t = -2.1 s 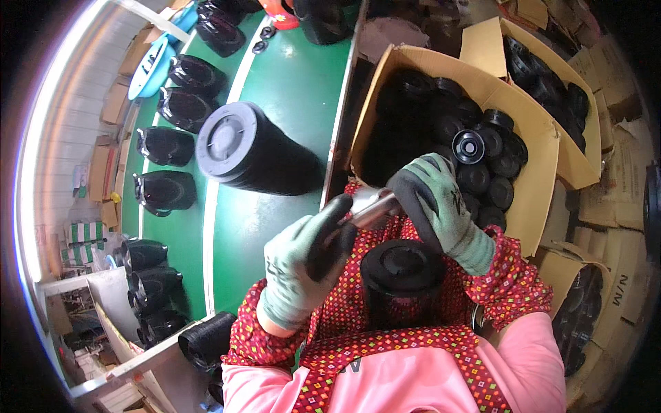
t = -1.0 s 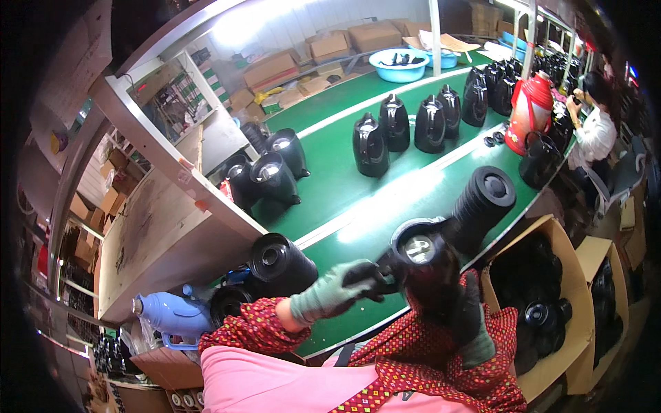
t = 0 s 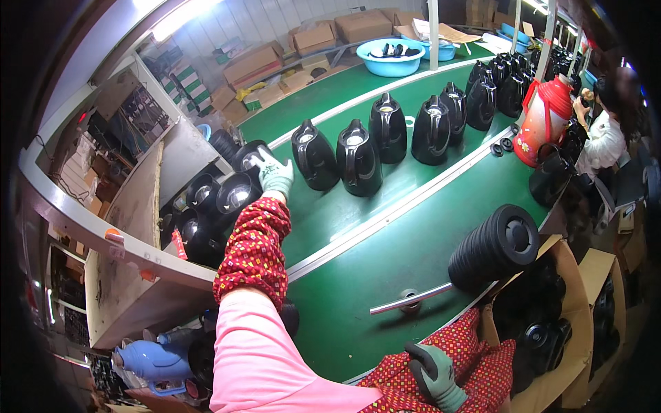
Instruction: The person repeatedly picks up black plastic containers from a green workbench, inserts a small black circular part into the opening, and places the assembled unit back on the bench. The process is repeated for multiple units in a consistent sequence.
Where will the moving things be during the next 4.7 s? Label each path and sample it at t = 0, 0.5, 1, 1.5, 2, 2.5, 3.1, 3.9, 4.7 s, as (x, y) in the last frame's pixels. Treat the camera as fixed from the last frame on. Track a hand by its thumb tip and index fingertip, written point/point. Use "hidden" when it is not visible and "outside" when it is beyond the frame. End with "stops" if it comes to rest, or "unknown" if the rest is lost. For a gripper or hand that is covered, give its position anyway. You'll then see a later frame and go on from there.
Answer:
black plastic jug: (253, 162) (264, 139) (343, 208) (474, 386) (411, 342) (419, 347) (445, 398) (440, 391) (474, 401)
round black base cap: (515, 234) (515, 234) (515, 234) (515, 234) (512, 233) (511, 304) outside outside outside
left hand: (290, 158)/(257, 148) (267, 142)/(248, 122) (315, 249)/(317, 225) (406, 360)/(416, 314) (399, 345)/(423, 335) (433, 373)/(449, 341) (451, 403)/(473, 380) (454, 396)/(473, 373) (448, 374)/(456, 341)
right hand: (411, 364)/(412, 346) (407, 363)/(409, 346) (465, 327)/(470, 278) (525, 389)/(506, 377) (482, 279)/(504, 236) (482, 328)/(523, 266) outside/(513, 393) outside/(544, 401) outside/(536, 377)

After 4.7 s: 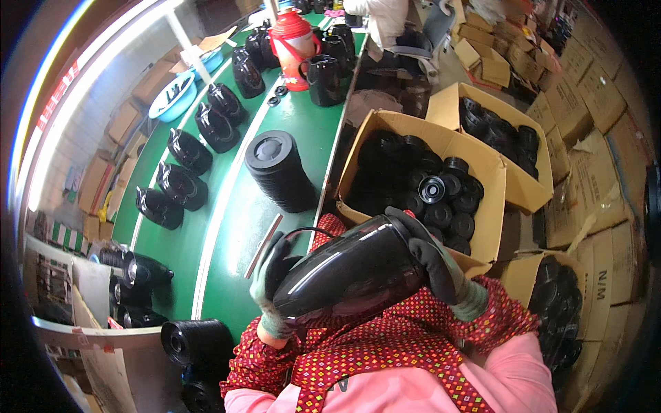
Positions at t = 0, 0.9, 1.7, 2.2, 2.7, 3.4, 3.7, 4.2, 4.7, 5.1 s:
black plastic jug: (349, 271) (354, 266) (352, 287) (349, 296) (347, 293) (375, 281) (392, 284) (381, 259) (386, 289) (381, 281)
round black base cap: (411, 243) (414, 233) (413, 278) (423, 290) (420, 293) (373, 294) (358, 294) (339, 294) (383, 246) (380, 252)
left hand: (309, 269)/(285, 241) (312, 275)/(298, 247) (333, 283)/(344, 260) (307, 283)/(312, 263) (311, 290)/(307, 261) (343, 273)/(336, 226) (372, 347)/(357, 265) (367, 318)/(356, 285) (292, 280)/(284, 267) (261, 265)/(256, 234)
right hand: (414, 241)/(394, 209) (412, 243)/(389, 212) (395, 310)/(391, 248) (413, 315)/(404, 243) (410, 324)/(407, 242) (403, 258)/(380, 247) (414, 252)/(384, 248) (448, 220)/(427, 211) (389, 254)/(379, 239) (401, 246)/(389, 237)

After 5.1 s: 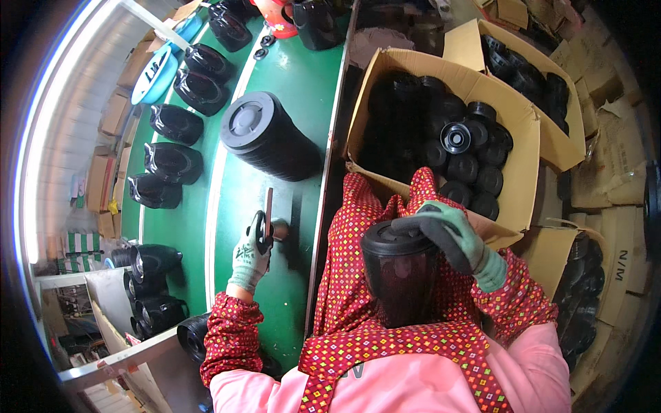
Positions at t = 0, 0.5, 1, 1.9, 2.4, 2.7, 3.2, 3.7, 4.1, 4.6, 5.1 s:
metal T-handle wrench: (271, 223) (330, 181) (400, 194) (410, 181) (410, 193) (401, 204) (419, 192) (407, 194) (398, 195) (400, 198) (409, 211)
black plastic jug: (401, 277) (417, 219) stops
round black base cap: (399, 237) (408, 216) stops
left hand: (268, 243)/(258, 211) (310, 242)/(306, 190) (463, 239)/(473, 192) (457, 266)/(473, 228) (413, 229)/(410, 170) (375, 210)/(380, 189) (400, 219)/(402, 186) (457, 223)/(467, 194) (475, 260)/(475, 240) (339, 261)/(370, 257) (399, 253)/(393, 191)
right hand: (425, 229)/(409, 215) (382, 208)/(353, 172) (383, 197)/(374, 213) (399, 195)/(393, 189) (410, 226)/(397, 191) (419, 228)/(407, 179) (435, 182)/(421, 174) (363, 172)/(351, 185) (387, 209)/(368, 206) (414, 227)/(409, 206) (406, 244)/(398, 216)

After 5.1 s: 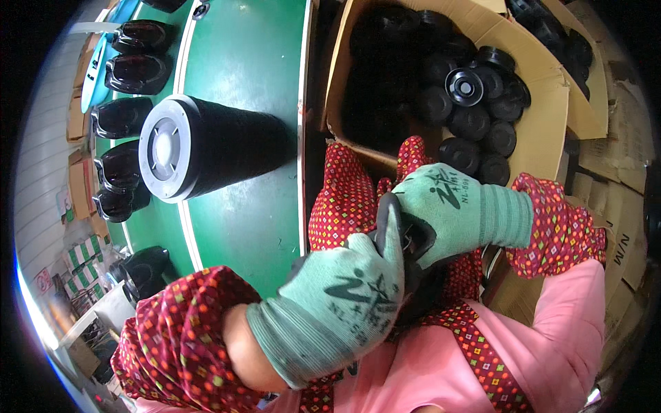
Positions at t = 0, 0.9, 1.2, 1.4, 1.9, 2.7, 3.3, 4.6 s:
metal T-handle wrench: (409, 240) (401, 250) (410, 239) (409, 245) (291, 193) (249, 245) stops
black plastic jug: (426, 294) (426, 294) (426, 294) (426, 294) (393, 291) (279, 281) (146, 189) (144, 180)
black plastic jug: (145, 265) (145, 265) (145, 265) (145, 265) (145, 265) (145, 265) (145, 265) (268, 310)
round black base cap: (404, 279) (404, 279) (404, 279) (404, 279) (393, 249) hidden hidden hidden
left hand: (393, 293)/(388, 206) (379, 249)/(374, 223) (389, 229)/(394, 197) (388, 222)/(397, 189) (269, 220)/(266, 218) (283, 326)/(270, 300) (156, 189)/(163, 191) (254, 354)/(227, 357)
right hand: (403, 267)/(395, 223) (409, 273)/(434, 223) (414, 267)/(442, 210) (413, 266)/(438, 195) (418, 302)/(403, 237) (340, 199)/(302, 202) (310, 252)/(293, 238) (264, 337)/(244, 296)

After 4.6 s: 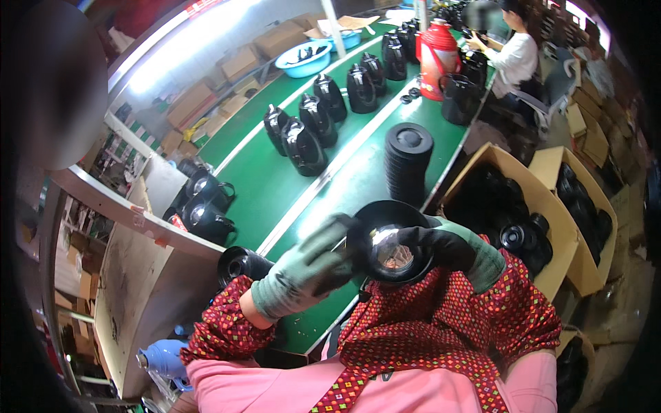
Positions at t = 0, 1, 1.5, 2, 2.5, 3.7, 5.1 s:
black plastic jug: (390, 244) (326, 290) (300, 310) (301, 283) (407, 267) (442, 270) (428, 290)
round black base cap: (233, 265) (233, 265) (247, 268) (371, 259) hidden (499, 253) (485, 294)
left hand: (340, 273)/(348, 242) (344, 281)/(353, 257) (324, 274)/(341, 256) (327, 275)/(348, 261) (395, 276)/(411, 261) (406, 274)/(403, 252) (381, 268)/(386, 255)
right hand: (403, 236)/(386, 224) (362, 249)/(359, 232) (255, 252)/(269, 244) (388, 241)/(390, 232) (441, 285)/(439, 257) (501, 271)/(490, 231) (476, 308)/(487, 247)

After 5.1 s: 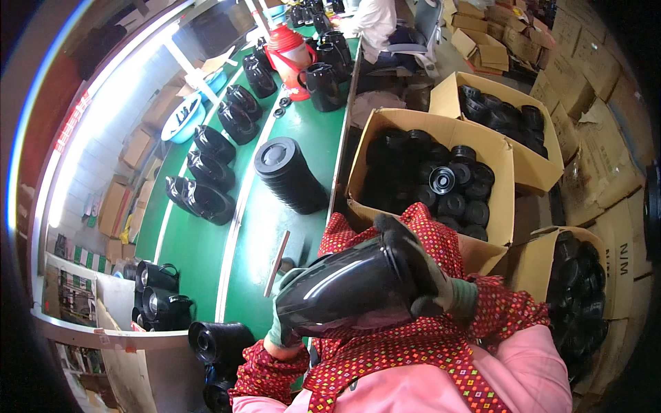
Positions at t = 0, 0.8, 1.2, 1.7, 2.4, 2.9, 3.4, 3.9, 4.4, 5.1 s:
metal T-handle wrench: (280, 264) (280, 264) (280, 264) (280, 264) (280, 264) (280, 264) (282, 263) (339, 206) (401, 209) (393, 214)
black plastic jug: (346, 289) (348, 287) (363, 288) (349, 296) (389, 262) (403, 255) (397, 283) (381, 236) stops
round black base cap: (405, 268) (412, 248) (406, 263) (398, 286) (420, 229) (427, 206) (393, 246) (380, 225) stops
left hand: (304, 285)/(306, 270) (307, 281)/(309, 257) (323, 283)/(326, 261) (351, 283)/(374, 275) (345, 273)/(336, 242) (362, 314)/(363, 292) (281, 287)/(268, 259) (328, 248)/(330, 205) (382, 231)/(394, 218) (415, 252)/(427, 224)
right hand: (403, 286)/(389, 218) (428, 259)/(388, 231) (394, 247)/(375, 244) (403, 333)/(379, 284) (432, 228)/(400, 225) (408, 210)/(395, 214) (375, 229)/(382, 232) (353, 212)/(333, 188) (394, 215)/(389, 212) (381, 222)/(378, 223)

